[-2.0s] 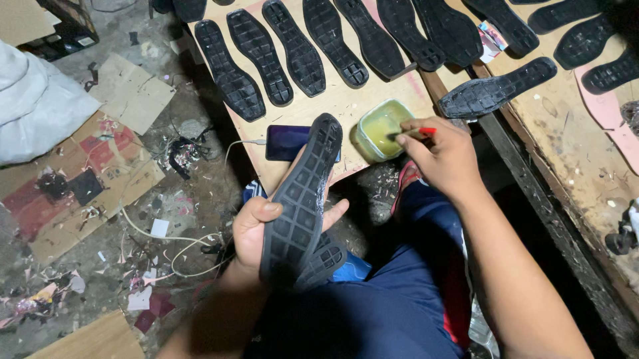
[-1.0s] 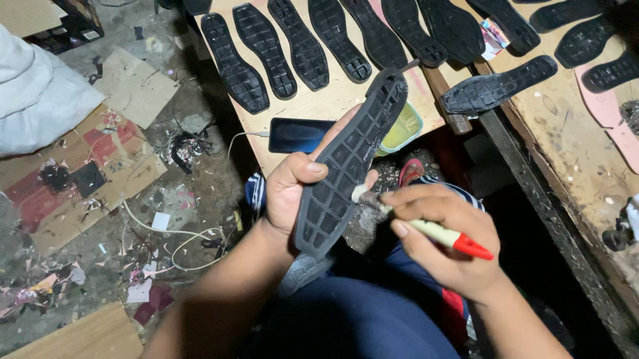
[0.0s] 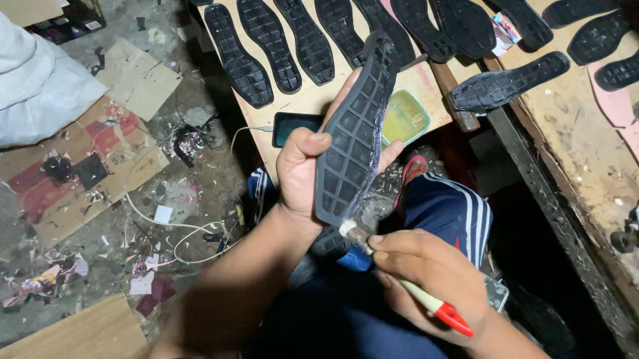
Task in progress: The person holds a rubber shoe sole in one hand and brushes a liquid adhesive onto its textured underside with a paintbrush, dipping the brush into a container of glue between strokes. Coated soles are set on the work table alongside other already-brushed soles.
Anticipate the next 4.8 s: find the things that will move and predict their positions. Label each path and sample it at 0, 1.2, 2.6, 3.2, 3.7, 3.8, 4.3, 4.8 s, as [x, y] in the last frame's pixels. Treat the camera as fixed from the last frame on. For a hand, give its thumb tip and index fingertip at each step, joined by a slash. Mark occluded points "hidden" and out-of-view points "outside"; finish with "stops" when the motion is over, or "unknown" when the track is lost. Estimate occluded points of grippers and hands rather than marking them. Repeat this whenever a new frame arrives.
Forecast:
black rubber shoe sole: [357, 130] [307, 160] [362, 141] [359, 135] [346, 138] [347, 135] [348, 134] [309, 177]
cream paintbrush with red tip: [407, 280] [424, 128] [396, 249] [425, 260] [452, 225] [457, 238] [479, 262] [411, 121]
left hand: [320, 138]/[360, 72] [272, 153]/[311, 109] [336, 129]/[364, 88] [328, 120]/[359, 83] [308, 129]/[347, 81] [311, 127]/[345, 82] [306, 159]/[349, 97] [253, 160]/[326, 134]
right hand: [382, 273]/[382, 258] [415, 129]/[419, 120] [374, 253]/[378, 237] [403, 267]/[407, 258] [428, 226]/[432, 207] [426, 236]/[432, 219] [459, 262]/[458, 247] [399, 127]/[405, 117]

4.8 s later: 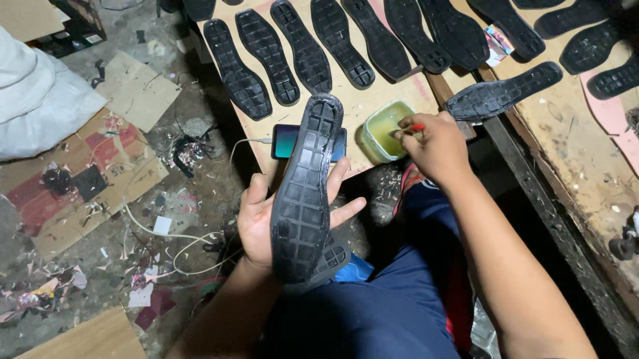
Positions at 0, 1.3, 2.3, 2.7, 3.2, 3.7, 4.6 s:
black rubber shoe sole: [308, 189] [355, 178] [365, 200] [359, 196] [347, 210] [343, 209] [319, 202]
cream paintbrush with red tip: [408, 131] [405, 223] [445, 193] [422, 224] [428, 195] [430, 185] [458, 174]
left hand: [253, 174]/[324, 147] [304, 172]/[348, 131] [300, 174]/[372, 151] [294, 180]/[367, 153] [287, 188]/[363, 168] [287, 187]/[362, 165] [264, 175]/[330, 152]
right hand: [397, 137]/[402, 127] [386, 226]/[398, 210] [421, 189]/[438, 181] [394, 219]/[413, 203] [404, 200]/[417, 186] [410, 189]/[421, 172] [445, 176]/[448, 162]

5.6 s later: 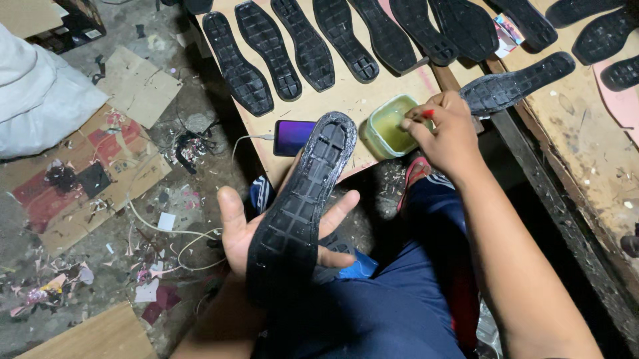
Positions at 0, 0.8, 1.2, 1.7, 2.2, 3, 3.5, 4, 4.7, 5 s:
black rubber shoe sole: [300, 207] [320, 218] [324, 220] [301, 202] [302, 197] [361, 178] [352, 165] [375, 158] [354, 137] [347, 136]
cream paintbrush with red tip: [419, 118] [438, 183] [430, 179] [429, 116] [424, 119] [409, 219] [394, 271] [401, 236] [404, 281] [399, 287]
left hand: [217, 193]/[311, 161] [264, 214]/[335, 171] [263, 215]/[346, 176] [246, 177]/[323, 162] [238, 179]/[320, 158] [298, 147]/[372, 131] [285, 133]/[363, 110] [316, 126]/[387, 107] [284, 110]/[358, 79] [272, 112]/[347, 76]
right hand: [405, 125]/[410, 118] [410, 187]/[413, 169] [393, 183]/[395, 172] [417, 122]/[418, 112] [414, 131]/[417, 117] [383, 234]/[384, 220] [368, 262]/[372, 248] [375, 240]/[377, 224] [375, 288]/[370, 260] [377, 294]/[374, 266]

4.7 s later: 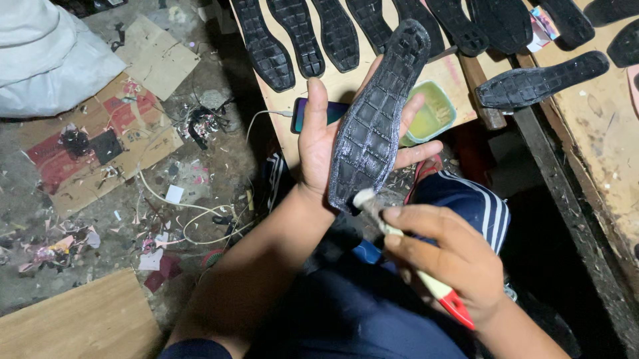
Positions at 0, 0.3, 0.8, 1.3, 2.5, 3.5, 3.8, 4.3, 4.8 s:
black rubber shoe sole: [375, 118] [369, 115] [363, 127] [367, 162] [339, 205] [323, 211] [322, 208] [309, 210] [281, 203]
cream paintbrush with red tip: [415, 261] [409, 268] [407, 255] [453, 193] [449, 194] [510, 180] [518, 184] [455, 114] [445, 104]
left hand: [308, 83]/[386, 58] [297, 84]/[376, 53] [288, 98]/[374, 69] [294, 132]/[377, 114] [284, 165]/[372, 158] [257, 175]/[357, 168] [250, 173]/[356, 167] [269, 164]/[321, 161] [254, 147]/[307, 144]
right hand: [385, 266]/[383, 238] [385, 273]/[386, 245] [387, 251]/[395, 234] [434, 189]/[443, 181] [422, 196]/[429, 183] [479, 185]/[494, 179] [487, 188]/[503, 183] [446, 120]/[448, 109] [437, 108]/[444, 97]

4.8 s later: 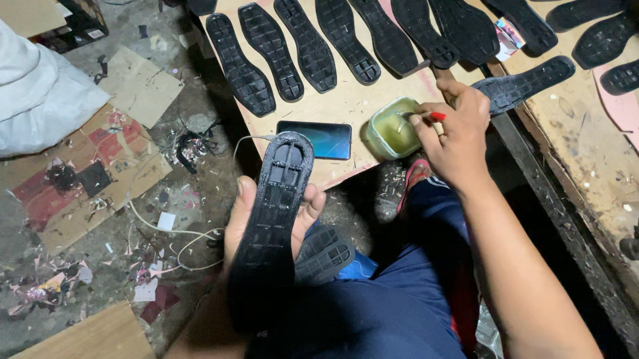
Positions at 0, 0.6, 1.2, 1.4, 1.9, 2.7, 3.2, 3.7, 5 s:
black rubber shoe sole: [270, 229] [331, 206] [378, 203] [377, 201] [376, 203] [383, 216] [383, 208] [316, 216] [314, 194]
cream paintbrush with red tip: [423, 117] [462, 148] [490, 247] [471, 278] [489, 278] [497, 315] [474, 261] [444, 204] [399, 221]
left hand: [238, 176]/[291, 168] [330, 229]/[318, 158] [381, 252]/[352, 201] [373, 253]/[354, 209] [373, 246]/[364, 206] [376, 251]/[375, 181] [378, 235]/[379, 167] [299, 146]/[336, 115] [246, 145]/[303, 120]
right hand: [417, 121]/[422, 110] [470, 140]/[456, 139] [450, 243]/[466, 228] [427, 264]/[447, 248] [438, 260]/[462, 240] [434, 292]/[463, 272] [426, 251]/[442, 232] [423, 210]/[426, 185] [396, 208]/[390, 227]

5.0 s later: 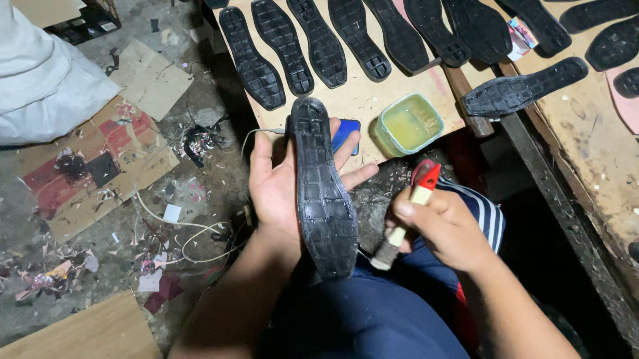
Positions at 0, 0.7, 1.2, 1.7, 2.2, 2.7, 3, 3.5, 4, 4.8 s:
black rubber shoe sole: [321, 187] [315, 145] [326, 136] [318, 122] [328, 121] [375, 158] [371, 177] [394, 226] [387, 190] [457, 188]
cream paintbrush with red tip: [405, 217] [381, 238] [455, 206] [412, 266] [448, 245] [387, 256] [519, 246] [495, 211] [470, 245] [488, 213]
left hand: [255, 137]/[313, 113] [243, 106]/[302, 69] [253, 109]/[344, 74] [249, 97]/[329, 61] [264, 90]/[340, 59] [320, 114]/[409, 110] [315, 132]/[398, 127] [356, 158]/[427, 184] [300, 120]/[392, 114] [354, 135]/[421, 150]
right hand: [402, 204]/[395, 223] [366, 246]/[350, 216] [427, 213]/[424, 194] [384, 270]/[382, 255] [423, 248]/[426, 228] [381, 267]/[372, 241] [493, 242]/[483, 216] [527, 185]/[477, 170] [509, 227]/[438, 224] [535, 242]/[455, 162]

